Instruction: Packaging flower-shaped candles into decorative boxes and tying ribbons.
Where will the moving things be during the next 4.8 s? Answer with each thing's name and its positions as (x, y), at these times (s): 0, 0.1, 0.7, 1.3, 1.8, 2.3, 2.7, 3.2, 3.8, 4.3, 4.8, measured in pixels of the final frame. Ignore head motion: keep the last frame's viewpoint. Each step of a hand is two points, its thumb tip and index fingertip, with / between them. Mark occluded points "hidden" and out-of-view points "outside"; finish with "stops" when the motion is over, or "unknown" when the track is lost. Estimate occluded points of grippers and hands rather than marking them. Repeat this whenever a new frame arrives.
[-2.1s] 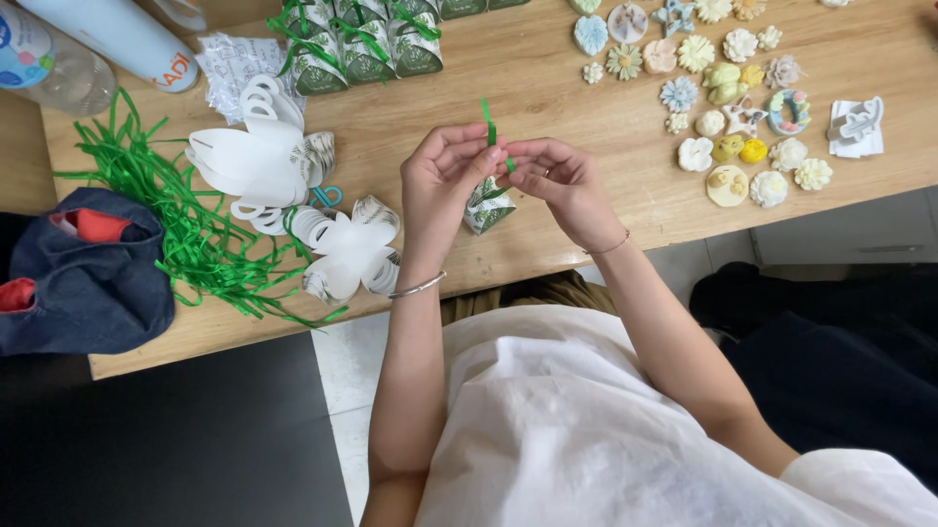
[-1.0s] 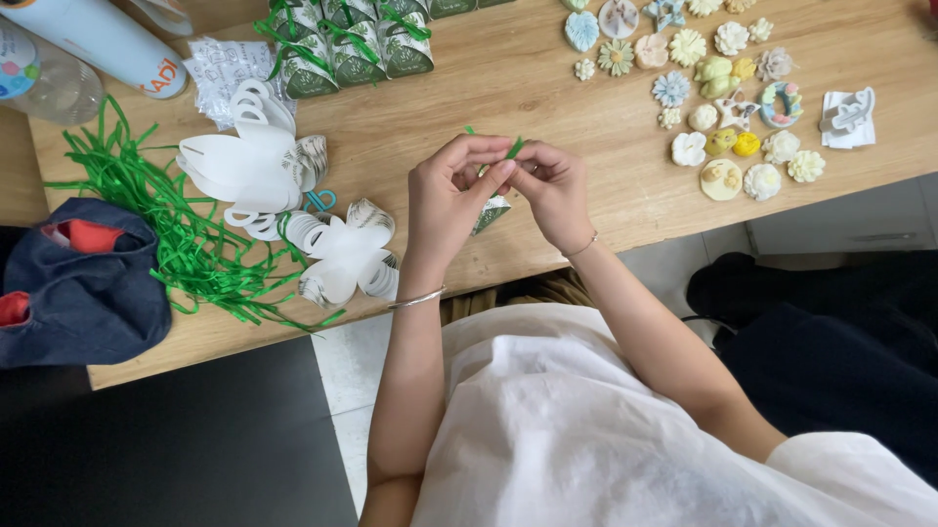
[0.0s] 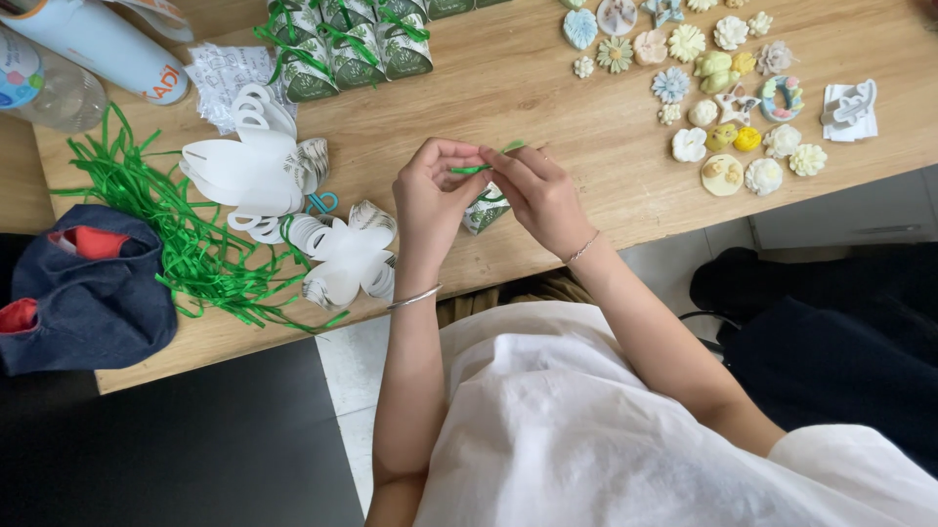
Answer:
green and white folded gift box: (487, 209) (487, 209) (487, 209) (487, 209) (487, 209) (458, 202) (455, 195) (474, 186) (489, 183) (492, 186) (500, 195)
green ribbon: (478, 167) (479, 164) (491, 187) (475, 169) (466, 194) (465, 199) (466, 189) (481, 175) (491, 184) (494, 175) (499, 183)
left hand: (490, 171)/(474, 153) (485, 170)/(467, 150) (485, 167)/(478, 151) (393, 161)/(383, 155) (347, 233)/(345, 223) (346, 276)/(343, 266) (338, 266)/(336, 260) (343, 243)/(343, 236) (492, 205)/(483, 171) (479, 186)/(476, 185) (462, 194)/(457, 200)
right hand: (492, 180)/(480, 150) (499, 176)/(490, 156) (504, 199)/(498, 176) (543, 167)/(551, 164) (567, 142)/(566, 146) (566, 133)/(575, 131) (573, 127)/(583, 123) (605, 97)/(615, 104) (502, 192)/(499, 168) (502, 188)/(513, 184) (536, 182)/(539, 193)

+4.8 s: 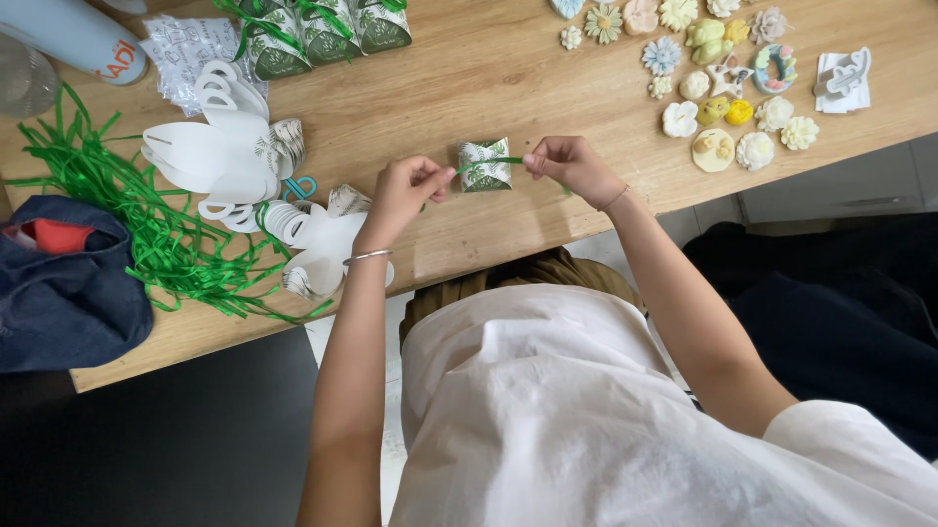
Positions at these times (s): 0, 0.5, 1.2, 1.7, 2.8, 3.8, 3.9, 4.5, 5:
green ribbon: (488, 161) (488, 151) (483, 143) (480, 158) (490, 158) (494, 167) (496, 168) (491, 159) (486, 162)
left hand: (449, 173)/(444, 180) (476, 144)/(480, 137) (484, 150)/(472, 140) (483, 161)/(479, 141) (481, 168)/(480, 160) (485, 164)/(483, 156) (487, 165)/(484, 156) (499, 169)/(488, 167) (456, 164)/(452, 164)
right hand: (527, 159)/(530, 171) (512, 141)/(506, 141) (492, 144)/(498, 129) (491, 158)/(483, 151) (491, 142)/(490, 139) (503, 152)/(503, 140) (504, 151)/(504, 141) (504, 149)/(511, 133) (529, 154)/(536, 146)

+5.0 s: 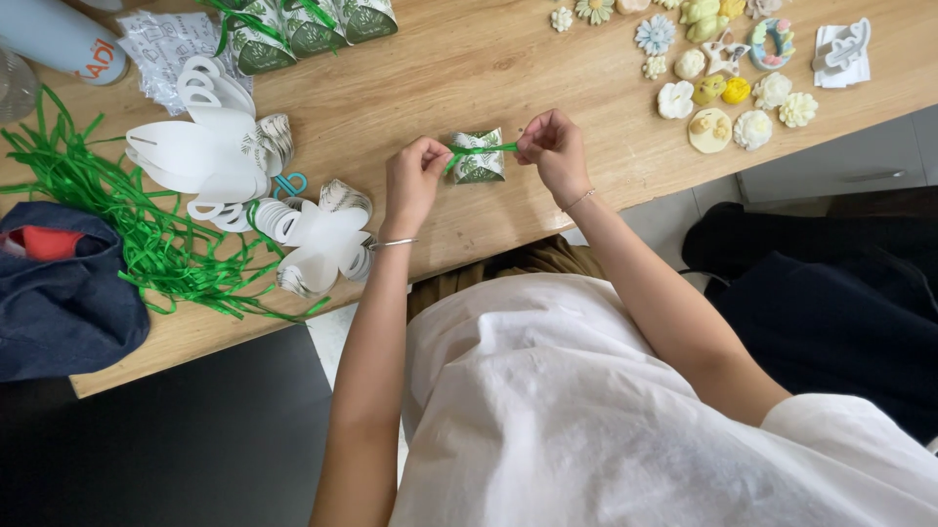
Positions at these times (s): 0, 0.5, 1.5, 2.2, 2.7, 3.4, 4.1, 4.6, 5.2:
green and white folded gift box: (476, 158) (476, 158) (463, 134) outside stops
green ribbon: (479, 149) (479, 151) (458, 139) outside outside stops
white unfolded petal-shaped box: (325, 242) (325, 242) (325, 242) (325, 242) (325, 242) (327, 228) (359, 109) (439, 144) (441, 150)
left hand: (449, 153)/(444, 153) (443, 149)/(436, 149) (463, 248)/(462, 242) (426, 227)/(426, 224) (358, 242)/(333, 225) (328, 255)/(321, 253) (400, 163)/(392, 156) (472, 195)/(450, 162) (160, 14)/outside
right hand: (523, 139)/(530, 131) (523, 149)/(540, 142) (477, 130)/(476, 117) outside outside (470, 183)/(459, 188) (496, 186)/(484, 188) (508, 187)/(499, 188) (488, 168)/(478, 166)

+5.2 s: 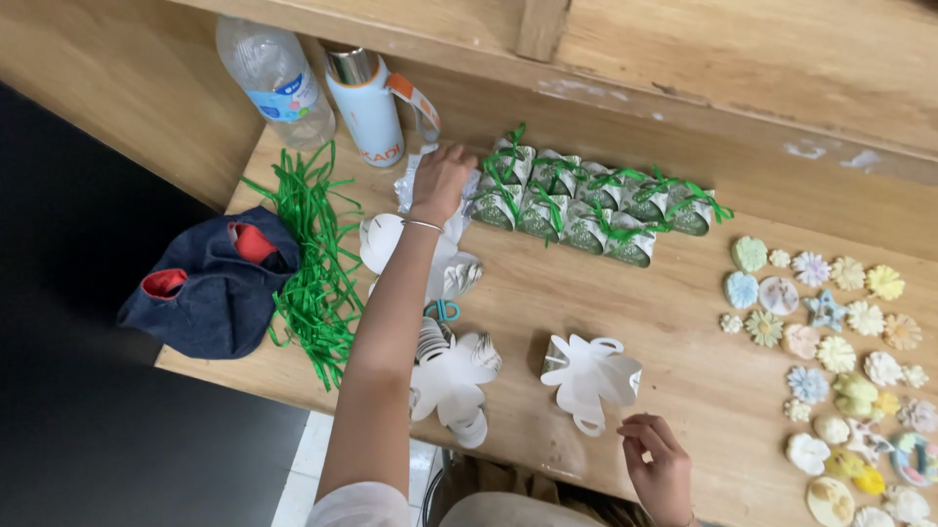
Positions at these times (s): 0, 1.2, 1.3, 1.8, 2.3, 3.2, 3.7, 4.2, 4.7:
small printed plastic bag: (437, 179) (660, 358) (680, 365) (704, 443) (653, 430) (676, 491) outside (701, 493) (675, 440)
left hand: (457, 178)/(473, 163) (621, 349)/(608, 338) (644, 366)/(631, 348) (719, 462)/(702, 367) (681, 439)/(673, 383) (667, 459)/(675, 426) (680, 451)/(693, 447) (697, 462)/(688, 413) (668, 483)/(692, 405)
right hand: (628, 435)/(622, 429) (678, 394)/(683, 358) (683, 396)/(683, 364) (716, 448)/(712, 418) (701, 434)/(724, 444) (712, 484)/(712, 476) (710, 504)/(728, 521) (731, 493)/(747, 500) (695, 467)/(685, 452)

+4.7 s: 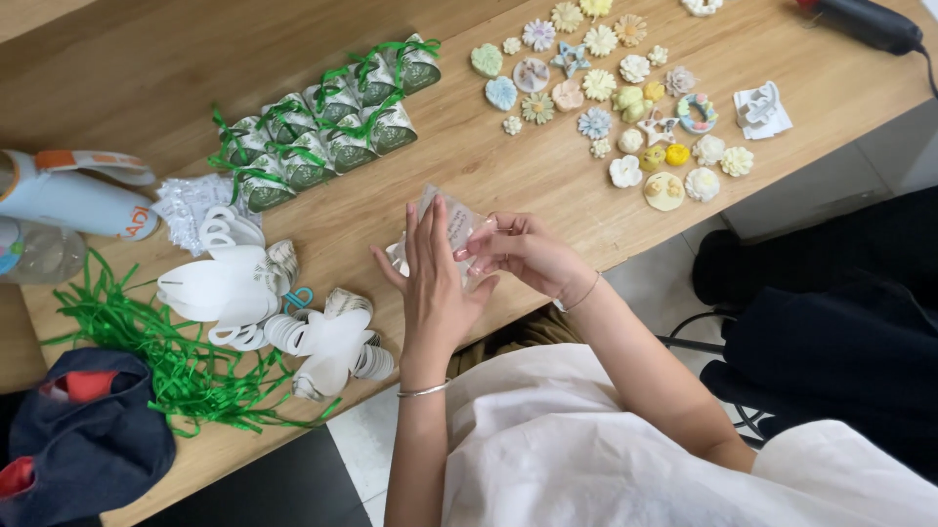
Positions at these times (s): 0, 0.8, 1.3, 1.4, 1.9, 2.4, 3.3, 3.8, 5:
small printed plastic bag: (454, 234) (459, 280) (449, 269) (459, 266) (475, 273) (443, 276) (441, 284) (426, 297) (427, 298)
white flower-shaped candle: (626, 171) (626, 171) (626, 171) (626, 171) (626, 171) (626, 171) (575, 125) (462, 133) (462, 100)
left hand: (487, 267)/(427, 199) (475, 280)/(446, 264) (467, 286)/(419, 213) (491, 314)/(438, 214) (487, 305)/(457, 226) (478, 303)/(423, 237) (474, 311)/(418, 243) (460, 320)/(401, 257) (457, 324)/(401, 260)
right hand: (482, 240)/(471, 236) (485, 275)/(489, 263) (476, 264)/(480, 261) (476, 246)/(477, 246) (493, 234)/(477, 238) (608, 189)/(644, 157) (557, 145)/(583, 106) (517, 109)/(480, 94) (506, 92)/(450, 104)

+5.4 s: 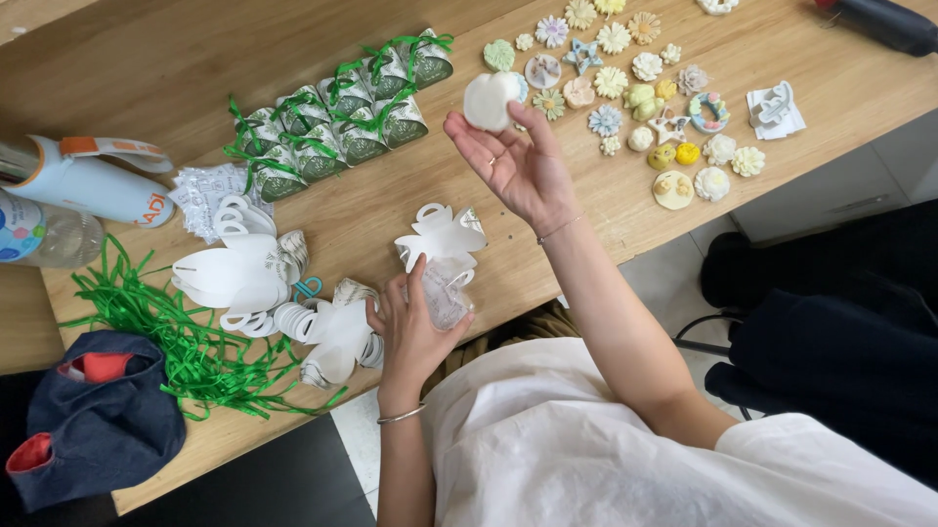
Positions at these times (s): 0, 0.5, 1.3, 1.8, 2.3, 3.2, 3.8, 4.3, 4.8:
small printed plastic bag: (444, 294) (446, 283) (439, 213) (451, 212) (467, 219) (444, 226) (428, 211) (458, 245) (441, 216)
white flower-shaped candle: (491, 101) (467, 134) (459, 173) (460, 182) (467, 222) (443, 227) (424, 223) (452, 265) (442, 233)
left hand: (472, 321)/(420, 255) (473, 313)/(417, 247) (471, 241)/(402, 160) (472, 239)/(422, 151) (481, 246)/(457, 170) (452, 238)/(437, 215) (419, 215)/(424, 198) (440, 236)/(437, 218) (413, 212)/(421, 226)
right hand: (523, 99)/(470, 111) (468, 170)/(478, 101) (466, 203)/(467, 150) (491, 172)/(472, 153) (481, 200)/(462, 192) (474, 217)/(460, 198) (510, 155)/(473, 157) (474, 243)/(505, 221) (466, 211)/(455, 173)

